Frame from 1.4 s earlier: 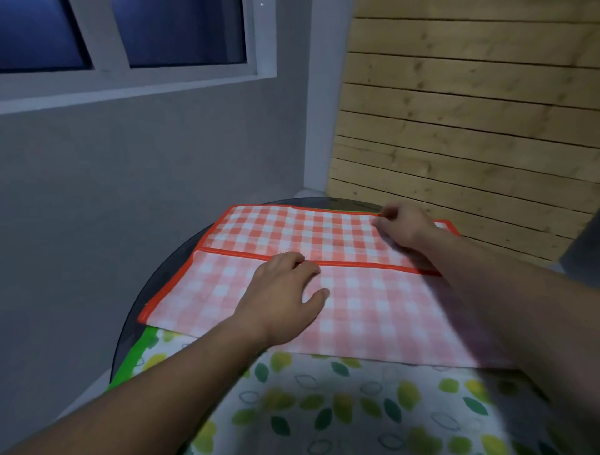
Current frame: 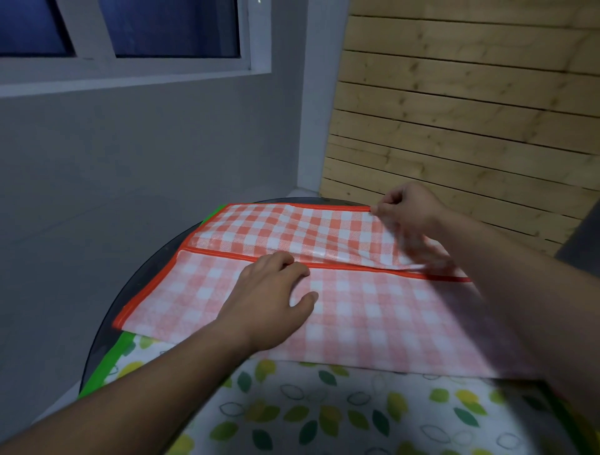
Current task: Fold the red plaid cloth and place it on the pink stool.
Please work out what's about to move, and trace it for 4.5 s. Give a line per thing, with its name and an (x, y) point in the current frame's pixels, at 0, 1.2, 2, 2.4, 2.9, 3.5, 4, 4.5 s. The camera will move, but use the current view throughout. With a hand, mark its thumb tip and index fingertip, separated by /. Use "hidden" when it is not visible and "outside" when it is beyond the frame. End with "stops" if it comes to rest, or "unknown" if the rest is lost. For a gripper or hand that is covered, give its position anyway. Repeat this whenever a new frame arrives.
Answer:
red plaid cloth: (328, 277) (340, 317) (334, 333) (305, 316) (301, 320) (319, 351) (317, 355) (343, 391)
left hand: (317, 288)/(311, 268) (311, 367)/(315, 310) (321, 385)/(301, 343) (283, 309)/(292, 269) (254, 274)/(246, 238) (277, 305)/(250, 296) (272, 349)/(244, 347) outside
right hand: (374, 209)/(382, 219) (396, 380)/(403, 381) (403, 358)/(404, 361) (308, 313)/(312, 276) (308, 315)/(311, 277) (349, 361)/(354, 364) (364, 413)/(381, 454) outside

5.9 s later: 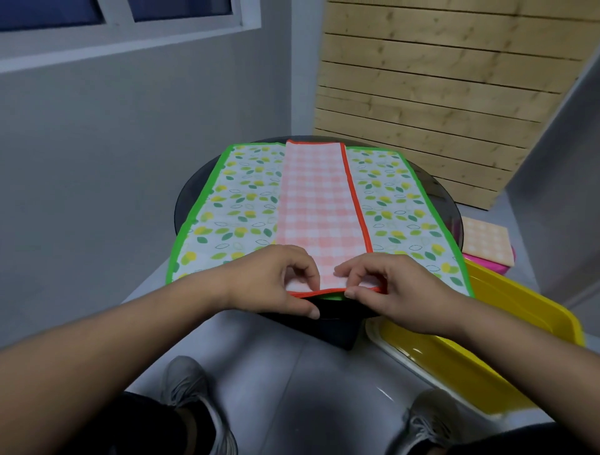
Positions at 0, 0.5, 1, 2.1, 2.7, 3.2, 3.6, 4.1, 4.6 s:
red plaid cloth: (321, 211) (323, 191) (318, 188) (317, 187) (318, 185) (318, 182) (323, 177) (325, 189) (323, 206)
left hand: (319, 313)/(318, 290) (315, 184)/(313, 178) (305, 165)/(278, 154) (314, 211)/(307, 189) (312, 230)/(311, 210) (313, 227)/(311, 209) (306, 193)/(306, 196) (309, 170)/(301, 160) (299, 203)/(286, 199)
right hand: (347, 292)/(351, 293) (356, 196)/(360, 189) (342, 185)/(343, 184) (320, 216)/(322, 192) (339, 232)/(343, 222) (344, 214)/(343, 215) (356, 186)/(358, 188) (363, 195)/(358, 196) (348, 205)/(363, 185)

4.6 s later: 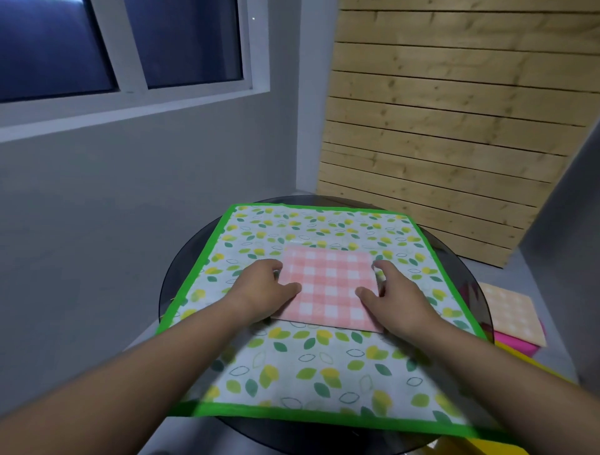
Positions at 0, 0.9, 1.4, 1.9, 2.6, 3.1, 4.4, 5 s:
red plaid cloth: (328, 286) (333, 287) (334, 289) (332, 288) (427, 266) (572, 269) (508, 308) (515, 309)
left hand: (301, 283)/(287, 275) (320, 301)/(313, 270) (319, 301)/(309, 268) (305, 289)/(284, 271) (390, 271)/(372, 252) (547, 272)/(531, 260) (505, 309)/(485, 303) (523, 281)/(489, 273)
right hand: (357, 286)/(372, 262) (355, 290)/(364, 277) (361, 308)/(365, 278) (372, 282)/(383, 277) (470, 268)/(473, 247) outside (533, 320)/(533, 314) (559, 306)/(564, 304)

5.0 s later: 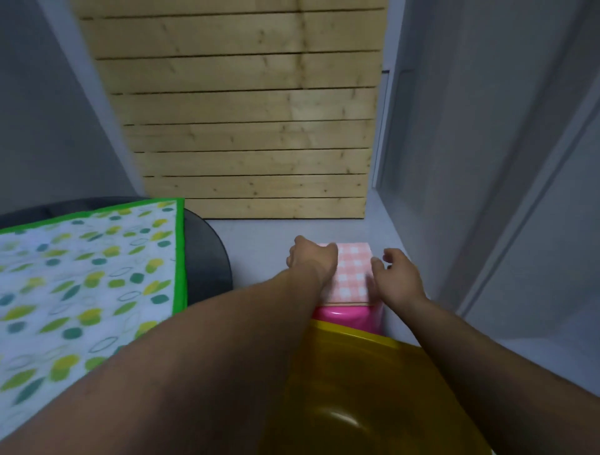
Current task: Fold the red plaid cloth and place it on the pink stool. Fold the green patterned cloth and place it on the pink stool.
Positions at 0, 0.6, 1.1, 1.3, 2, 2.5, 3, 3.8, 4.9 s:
green-edged lemon and leaf patterned cloth: (80, 286) (80, 286) (80, 286) (80, 286) (146, 300) (136, 286) (159, 273) (173, 289) (164, 278)
left hand: (331, 242)/(303, 242) outside unknown
right hand: (375, 257)/(385, 251) outside unknown

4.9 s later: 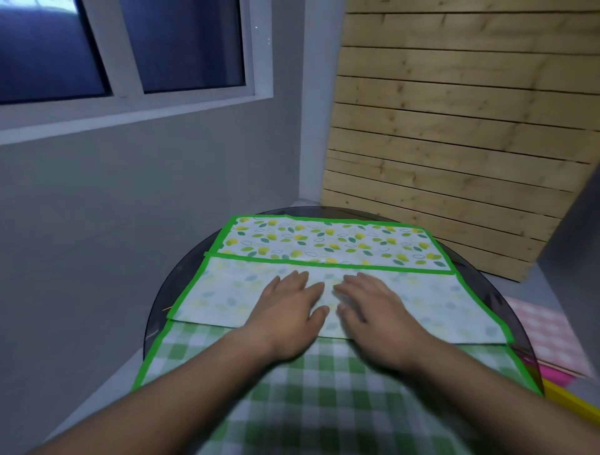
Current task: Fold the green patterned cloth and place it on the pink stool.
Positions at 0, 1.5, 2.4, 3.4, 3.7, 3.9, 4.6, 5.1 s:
green-edged lemon and leaf patterned cloth: (330, 274) (338, 279) (323, 282) (352, 291) (347, 295) (339, 296) (338, 298) (321, 295)
left hand: (324, 303)/(321, 287) (322, 300)/(314, 274) (322, 294)/(315, 273) (339, 292)/(335, 287) (343, 330)/(337, 298) (324, 336)/(325, 295) (321, 335)/(321, 297) (319, 321)/(313, 290)
right hand: (339, 301)/(332, 283) (417, 291)/(422, 297) (344, 229)/(353, 221) (363, 264)/(374, 263) (370, 332)/(376, 334) (372, 332)/(373, 337) (370, 333)/(372, 339) (329, 289)/(334, 263)

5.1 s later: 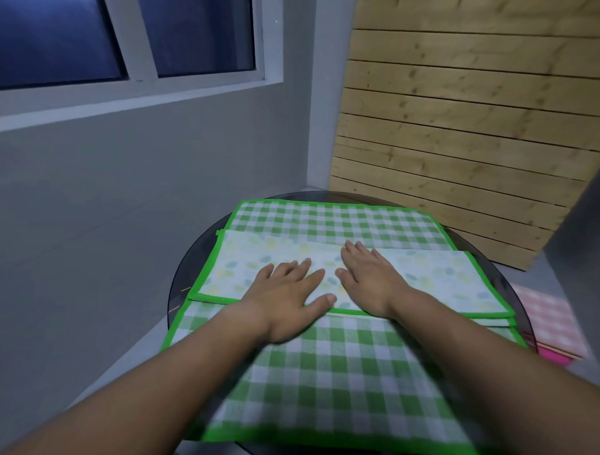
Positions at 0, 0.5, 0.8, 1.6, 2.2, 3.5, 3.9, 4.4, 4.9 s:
green-edged lemon and leaf patterned cloth: (330, 274) (328, 279) (320, 280) (346, 279) (348, 279) (345, 311) (349, 324) (351, 338) (352, 340)
left hand: (329, 296)/(322, 269) (313, 261)/(299, 236) (263, 248)/(240, 231) (317, 263)/(311, 239) (319, 259)/(310, 254) (328, 346)/(307, 295) outside/(340, 427) outside outside
right hand: (338, 268)/(343, 245) (340, 267)/(343, 244) (340, 267)/(343, 244) (379, 264)/(386, 242) (417, 264)/(429, 243) (375, 369)/(365, 341) outside/(370, 433) outside outside

